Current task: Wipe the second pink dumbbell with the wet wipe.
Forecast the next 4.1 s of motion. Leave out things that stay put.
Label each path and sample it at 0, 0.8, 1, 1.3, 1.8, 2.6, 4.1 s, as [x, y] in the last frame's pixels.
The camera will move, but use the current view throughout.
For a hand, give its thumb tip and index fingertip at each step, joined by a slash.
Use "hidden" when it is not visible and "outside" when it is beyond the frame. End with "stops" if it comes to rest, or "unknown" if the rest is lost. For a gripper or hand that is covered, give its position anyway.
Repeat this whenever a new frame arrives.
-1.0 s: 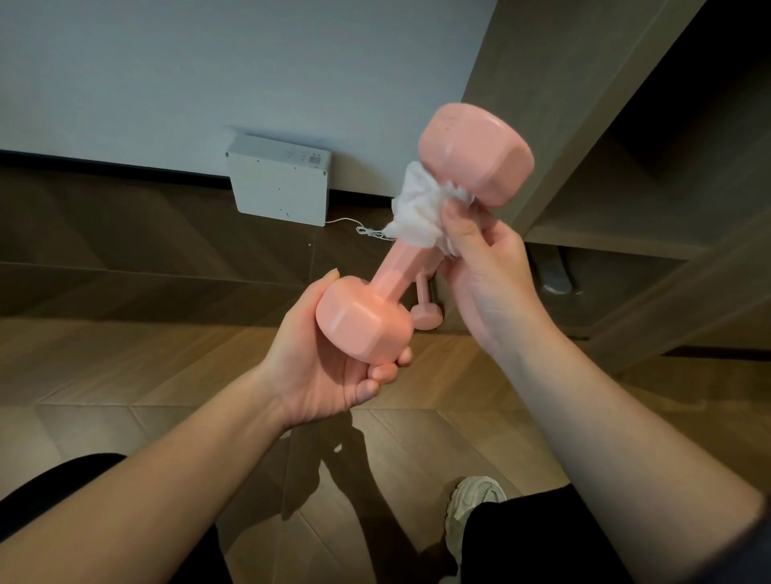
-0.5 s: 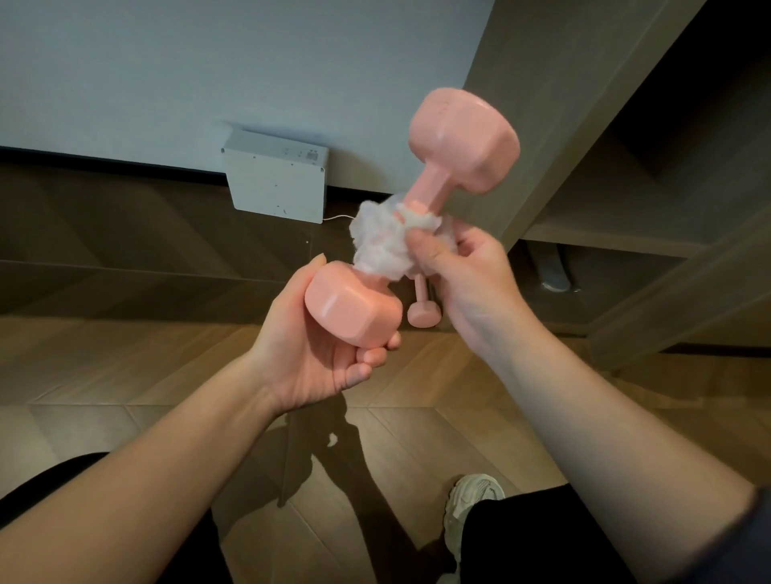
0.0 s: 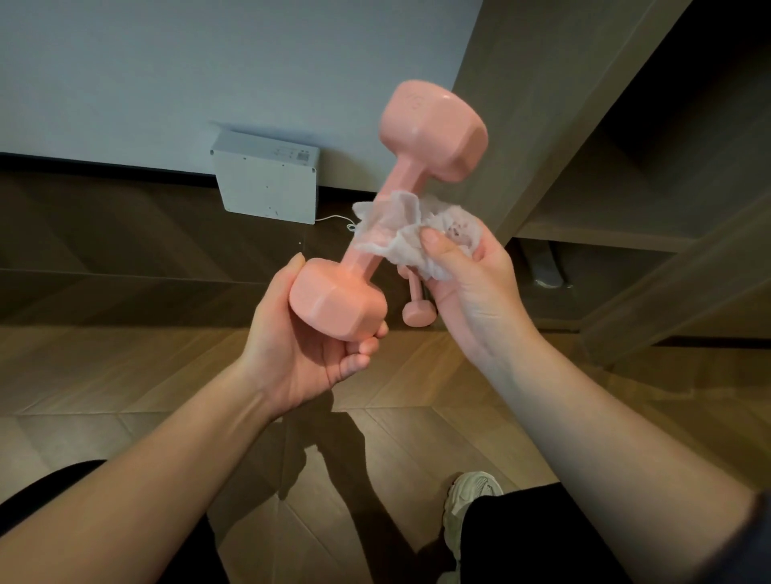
pink dumbbell: [388, 213] [399, 226] [413, 238] [422, 246] [409, 243] [389, 238] [382, 231]
white wet wipe: [412, 231] [388, 252] [391, 249] [432, 221] [390, 246] [419, 219] [395, 266]
left hand: [309, 253]/[379, 291] [319, 256]/[387, 296] [333, 259]/[404, 307] [342, 260]/[393, 295] [385, 290]/[342, 259] [342, 263]/[354, 262] [350, 248]/[358, 253]
right hand: [421, 233]/[429, 209] [392, 246]/[390, 232] [403, 247]/[397, 245] [442, 217]/[429, 218] [393, 259]/[394, 250] [433, 225]/[431, 202] [389, 265]/[386, 252]

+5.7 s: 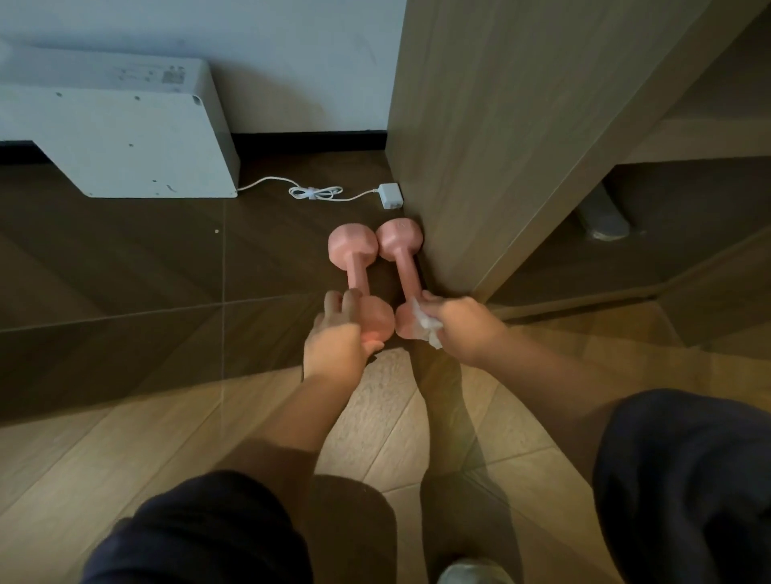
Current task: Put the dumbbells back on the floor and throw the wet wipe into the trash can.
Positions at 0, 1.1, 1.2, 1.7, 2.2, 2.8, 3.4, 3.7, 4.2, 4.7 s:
pink dumbbell: [358, 281] [222, 230] [222, 230] [222, 230] [222, 230] hidden hidden hidden hidden hidden
white wet wipe: [428, 323] [357, 347] [259, 357] hidden hidden hidden hidden hidden hidden hidden
left hand: [378, 342]/[356, 291] [298, 301]/[309, 301] [142, 291]/[178, 301] unknown
right hand: [440, 325]/[419, 296] [379, 341]/[347, 329] [310, 347]/[270, 338] unknown

